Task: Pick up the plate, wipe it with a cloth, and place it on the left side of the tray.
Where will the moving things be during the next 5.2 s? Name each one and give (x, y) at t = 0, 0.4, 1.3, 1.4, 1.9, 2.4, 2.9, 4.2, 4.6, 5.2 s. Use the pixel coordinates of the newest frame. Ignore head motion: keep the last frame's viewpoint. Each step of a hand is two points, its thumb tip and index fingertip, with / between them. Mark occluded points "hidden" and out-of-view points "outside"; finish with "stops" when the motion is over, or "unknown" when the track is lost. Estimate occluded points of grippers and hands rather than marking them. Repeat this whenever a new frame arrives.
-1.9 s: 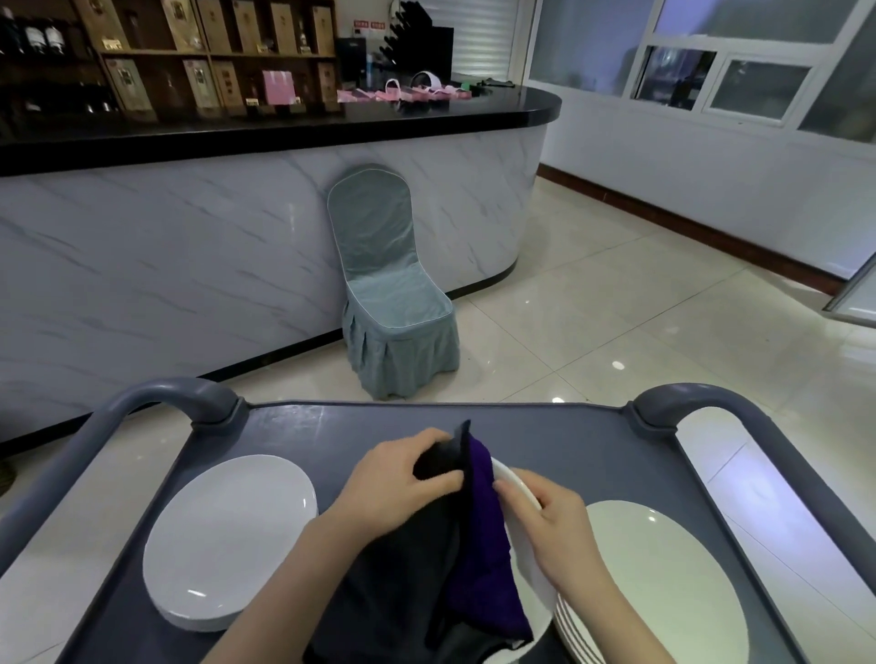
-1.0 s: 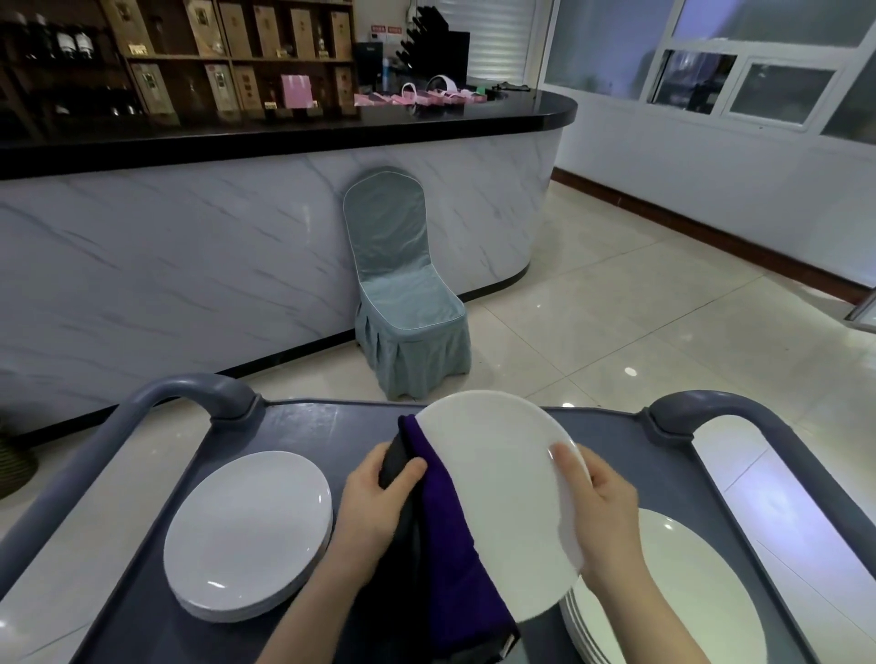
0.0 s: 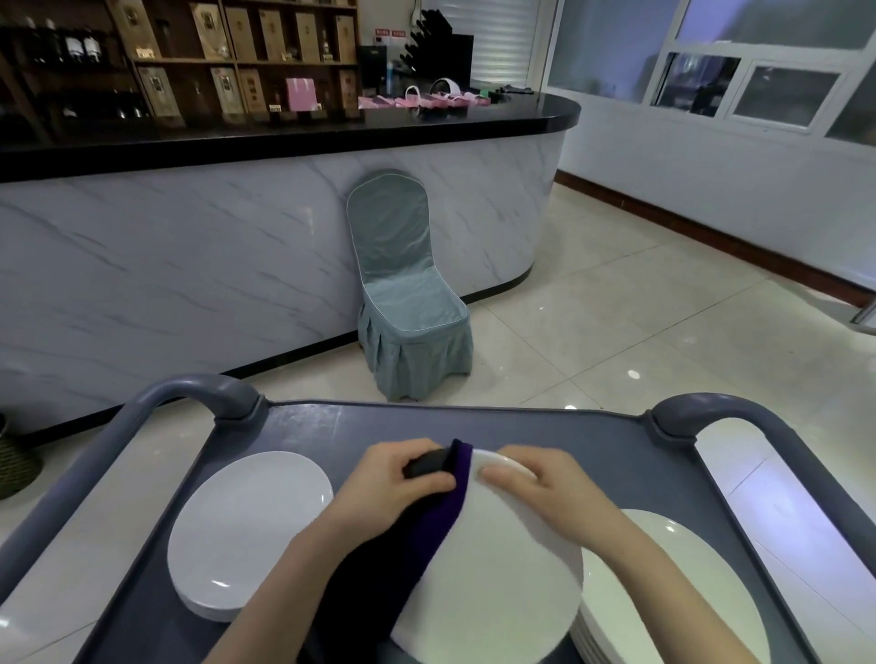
white round plate: (482, 559) (478, 511) (485, 527) (472, 475) (487, 563) (476, 565) (458, 485) (462, 510) (472, 475) (481, 523)
black and purple cloth: (390, 555) (402, 555) (417, 552) (417, 548) (397, 567) (398, 570) (387, 548) (376, 550) (398, 541) (381, 549)
left hand: (450, 478)/(446, 478) (413, 450)/(422, 444) (426, 452)/(432, 444) (402, 442)/(407, 436) (448, 492)/(445, 497) (438, 488)/(441, 485) (386, 451)/(395, 448) (391, 450)/(402, 451) (393, 448)/(403, 445) (413, 457)/(421, 461)
right hand: (484, 464)/(503, 491) (531, 447)/(528, 479) (503, 435)/(529, 474) (539, 424)/(534, 466) (474, 473)/(501, 504) (470, 470)/(504, 506) (518, 434)/(517, 430) (514, 439)/(504, 449) (535, 418)/(521, 445) (515, 434)/(517, 466)

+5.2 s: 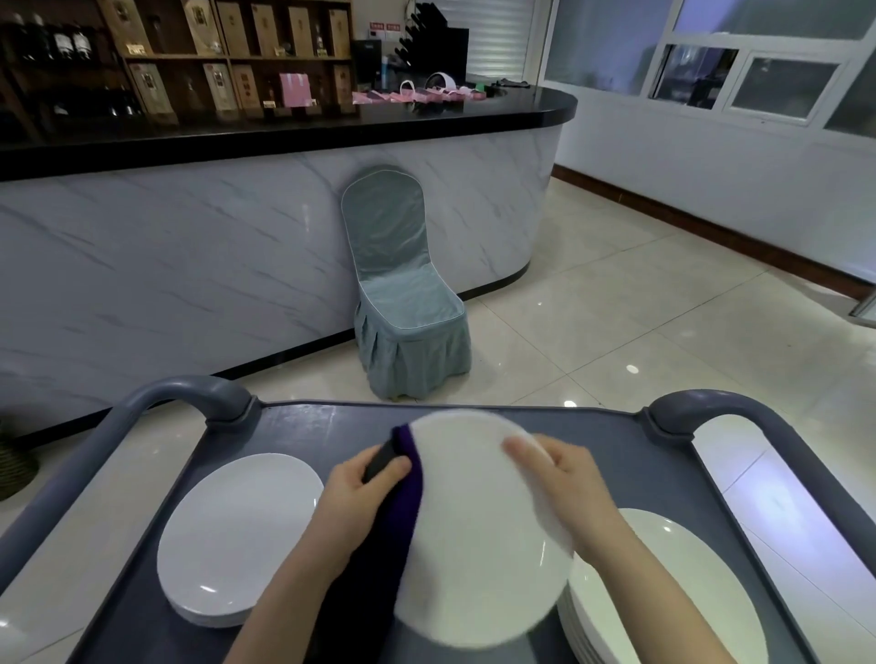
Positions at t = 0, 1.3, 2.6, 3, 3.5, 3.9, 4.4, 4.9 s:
white round plate: (474, 527) (458, 505) (457, 509) (463, 509) (487, 449) (485, 454) (481, 516) (479, 502)
black and purple cloth: (372, 555) (425, 503) (404, 515) (395, 520) (403, 545) (406, 535) (442, 537) (406, 532)
left hand: (405, 460)/(413, 464) (437, 442)/(414, 397) (429, 458)/(425, 408) (429, 470)/(427, 415) (496, 578)/(500, 512) (497, 551)/(514, 493) (459, 440)/(461, 400) (459, 471)/(456, 422)
right hand: (508, 435)/(510, 468) (468, 469)/(444, 480) (520, 444)/(483, 459) (532, 440)/(496, 461) (564, 413)/(533, 424) (562, 418)/(529, 431) (519, 457)/(482, 478) (534, 439)/(499, 473)

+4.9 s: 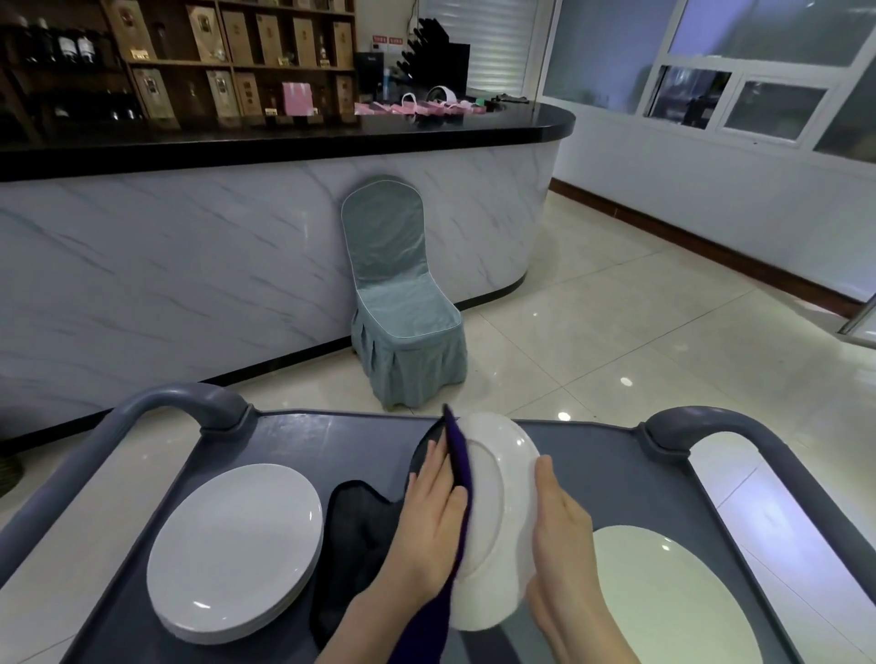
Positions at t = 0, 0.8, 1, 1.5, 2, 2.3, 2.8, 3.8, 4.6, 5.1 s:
white round plate: (482, 520) (502, 507) (492, 528) (461, 477) (339, 503) (282, 523) (257, 539) (234, 541) stops
white round plate: (665, 613) (665, 613) (665, 613) (665, 613) (665, 613) (665, 613) (665, 613) (665, 613) (668, 637) (615, 606)
black and purple cloth: (404, 548) (404, 555) (399, 549) (388, 583) stops
left hand: (459, 486)/(456, 437) (505, 540)/(503, 483) (486, 511)/(486, 460) (392, 445)/(402, 436) (260, 510)/(247, 475) (191, 536)/(183, 501) (155, 571)/(165, 527) (456, 538)/(454, 526) (595, 631)/(576, 569) (535, 592)/(531, 557)
right hand: (535, 456)/(500, 490) (561, 465)/(524, 482) (549, 473)/(512, 495) (475, 477)/(448, 492) (402, 498)/(414, 460) (349, 527)/(342, 501) (317, 528)/(316, 502) (547, 539)/(547, 518) outside/(736, 597) (658, 594)/(664, 566)

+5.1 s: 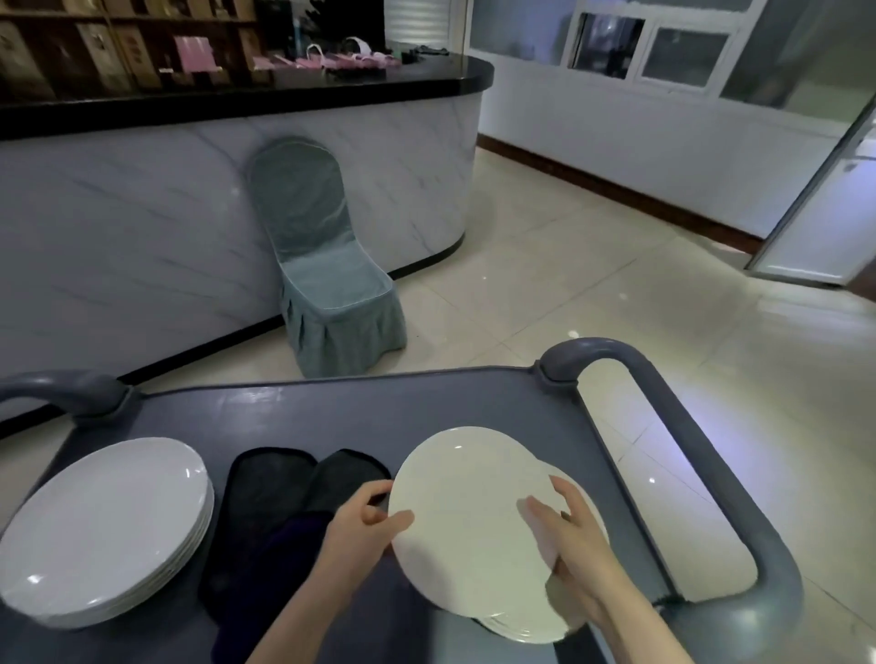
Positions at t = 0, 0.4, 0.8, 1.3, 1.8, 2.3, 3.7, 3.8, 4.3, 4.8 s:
white round plate: (474, 522) (406, 525) (391, 530) (359, 508) (349, 488) (353, 485) (368, 446) (372, 443) (372, 439) (326, 490)
black and purple cloth: (281, 537) (272, 540) (265, 546) (302, 526) (314, 504) (331, 509) (293, 503) (293, 506) (286, 504) (276, 500)
left hand: (408, 522)/(405, 492) (295, 530)/(292, 498) (252, 491)/(247, 500) (310, 494)/(312, 490) (359, 526)/(384, 502) (341, 522)/(364, 503) (325, 455)/(322, 401) (342, 490)/(352, 429) (326, 454)/(320, 400) (339, 423)/(334, 365)
right hand: (520, 506)/(529, 481) (457, 482)/(449, 512) (432, 476)/(429, 514) (420, 452)/(408, 490) (415, 440)/(391, 482) (423, 439)/(404, 482) (433, 395)/(417, 442) (436, 396)/(419, 441) (436, 392)/(425, 436) (366, 429)/(355, 464)

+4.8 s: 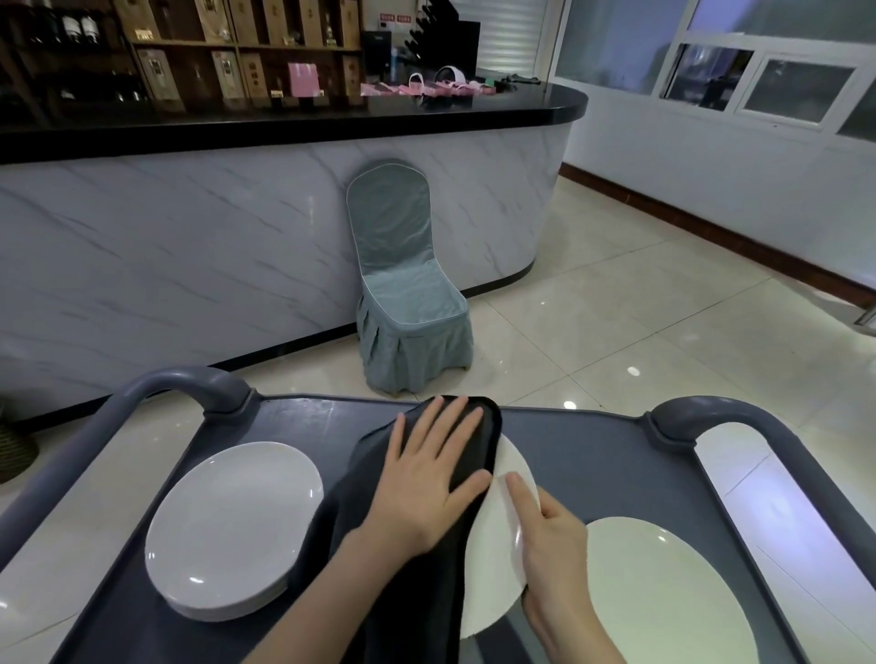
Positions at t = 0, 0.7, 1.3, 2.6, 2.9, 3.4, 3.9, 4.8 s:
white round plate: (458, 531) (492, 494) (479, 477) (472, 543) (451, 487) (467, 520) (469, 555) (467, 507)
black and purple cloth: (411, 534) (396, 559) (398, 558) (390, 567) (390, 571) (372, 558) (381, 572) (365, 563)
left hand: (484, 467)/(476, 403) (413, 458)/(405, 488) (409, 436)/(414, 453) (433, 452)/(416, 469) (379, 456)/(388, 487) (411, 444)/(404, 462) (442, 472)/(422, 482) (398, 439)/(401, 454)
right hand: (507, 475)/(496, 511) (553, 446)/(549, 480) (547, 436)/(533, 469) (505, 449)/(541, 496) (524, 451)/(522, 499) (486, 438)/(504, 475) (474, 467)/(502, 502) (499, 424)/(505, 461)

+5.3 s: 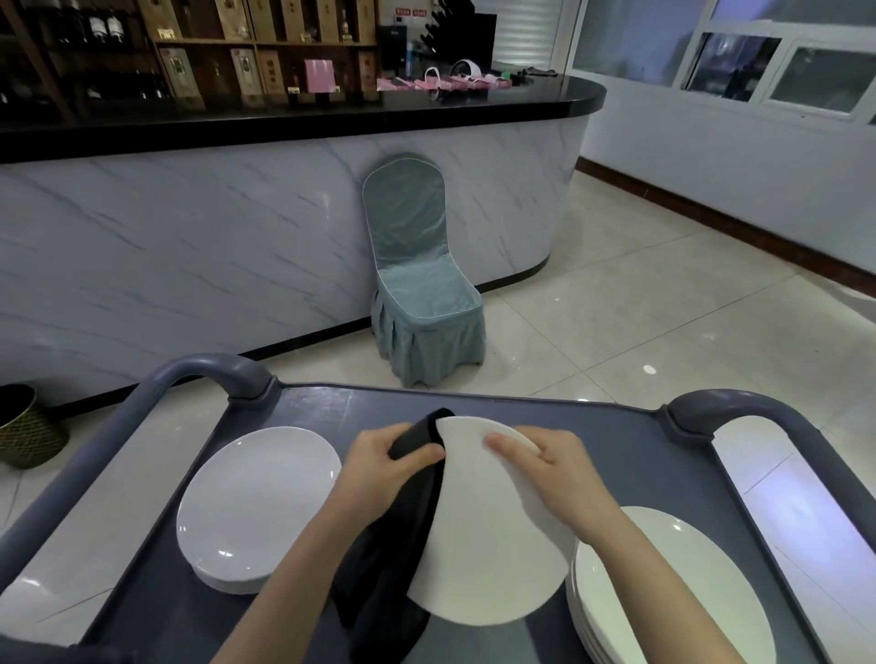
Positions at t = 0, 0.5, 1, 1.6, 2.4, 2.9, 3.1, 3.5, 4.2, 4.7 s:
white round plate: (485, 520) (472, 470) (475, 464) (488, 516) (482, 489) (440, 444) (461, 463) (456, 467) (485, 470) (511, 500)
black and purple cloth: (387, 541) (383, 534) (395, 539) (380, 541) (382, 546) (375, 534) (372, 532) (422, 523) (417, 502) (429, 525)
left hand: (437, 447)/(433, 453) (408, 419)/(407, 437) (405, 423)/(412, 438) (437, 438)/(436, 450) (413, 429)/(416, 444) (377, 419)/(382, 433) (388, 421)/(396, 432) (410, 395)/(430, 409) (507, 456)/(508, 394) (453, 450)/(457, 395)
right hand: (489, 433)/(512, 469) (517, 405)/(516, 427) (536, 420)/(524, 454) (502, 434)/(515, 470) (521, 410)/(528, 449) (481, 508)/(500, 417) (507, 497)/(462, 477) (446, 490)/(423, 475) (520, 405)/(475, 416) (570, 421)/(530, 435)

